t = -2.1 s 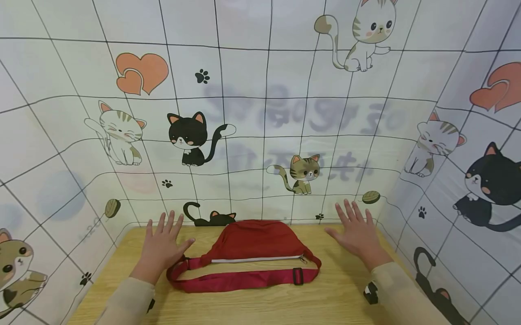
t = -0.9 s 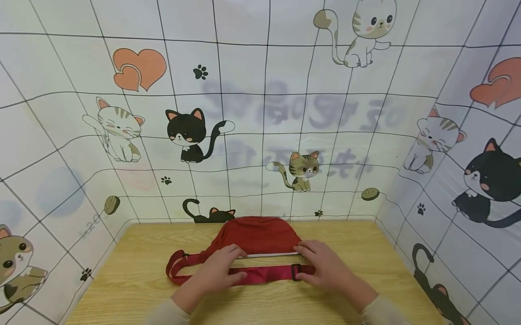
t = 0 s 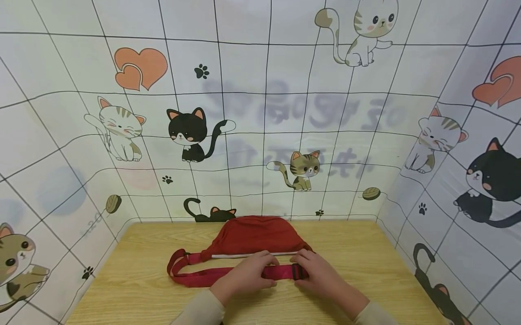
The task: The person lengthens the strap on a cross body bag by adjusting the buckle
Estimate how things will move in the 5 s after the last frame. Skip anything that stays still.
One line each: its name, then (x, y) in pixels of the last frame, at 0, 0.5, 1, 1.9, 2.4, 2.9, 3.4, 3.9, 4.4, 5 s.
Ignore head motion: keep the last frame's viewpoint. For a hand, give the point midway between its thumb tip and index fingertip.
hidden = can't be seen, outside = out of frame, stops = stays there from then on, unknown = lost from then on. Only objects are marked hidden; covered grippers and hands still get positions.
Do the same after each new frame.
left hand: (281, 276) (284, 276) (287, 271) (286, 262) (287, 263) (277, 266) (281, 265) (284, 264) (285, 264) (275, 267)

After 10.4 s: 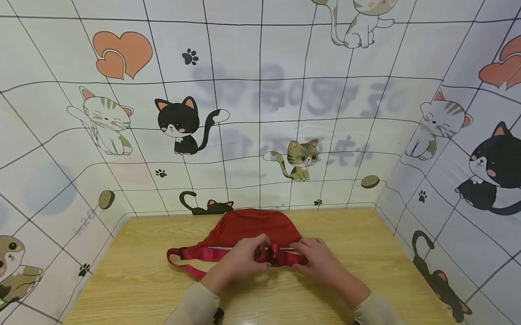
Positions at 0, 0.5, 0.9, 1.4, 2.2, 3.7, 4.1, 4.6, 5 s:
left hand: (273, 258) (274, 258) (272, 258) (269, 256) (270, 258) (268, 261) (260, 261) (264, 257) (267, 258)
right hand: (295, 257) (286, 259) (293, 259) (302, 255) (282, 257) (274, 261) stops

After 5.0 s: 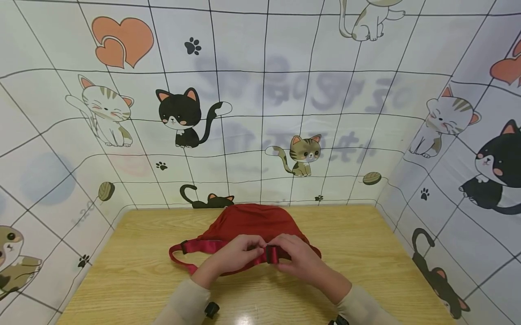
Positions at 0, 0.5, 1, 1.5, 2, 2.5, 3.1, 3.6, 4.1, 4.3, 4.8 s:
left hand: (268, 253) (259, 259) (265, 255) (266, 255) (259, 257) (268, 257) stops

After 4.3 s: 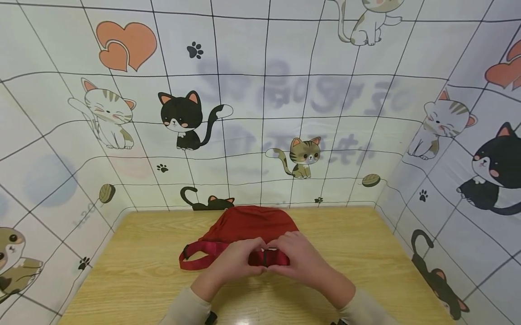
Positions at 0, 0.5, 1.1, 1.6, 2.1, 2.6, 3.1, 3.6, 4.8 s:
left hand: (270, 262) (270, 260) (267, 260) (266, 260) (263, 258) (259, 258) (257, 258) (250, 261) (249, 264)
right hand: (272, 258) (274, 260) (279, 258) (272, 259) (284, 258) (289, 257) (295, 261) (302, 258) (286, 261)

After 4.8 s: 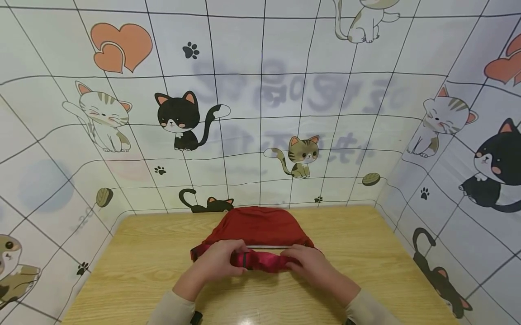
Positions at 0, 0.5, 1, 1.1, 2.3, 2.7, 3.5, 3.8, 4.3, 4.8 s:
left hand: (249, 265) (244, 264) (246, 263) (246, 264) (238, 260) (238, 259) (249, 257) (242, 256) stops
right hand: (287, 261) (301, 258) (276, 260) (276, 260) (308, 253) (306, 255) (250, 257) stops

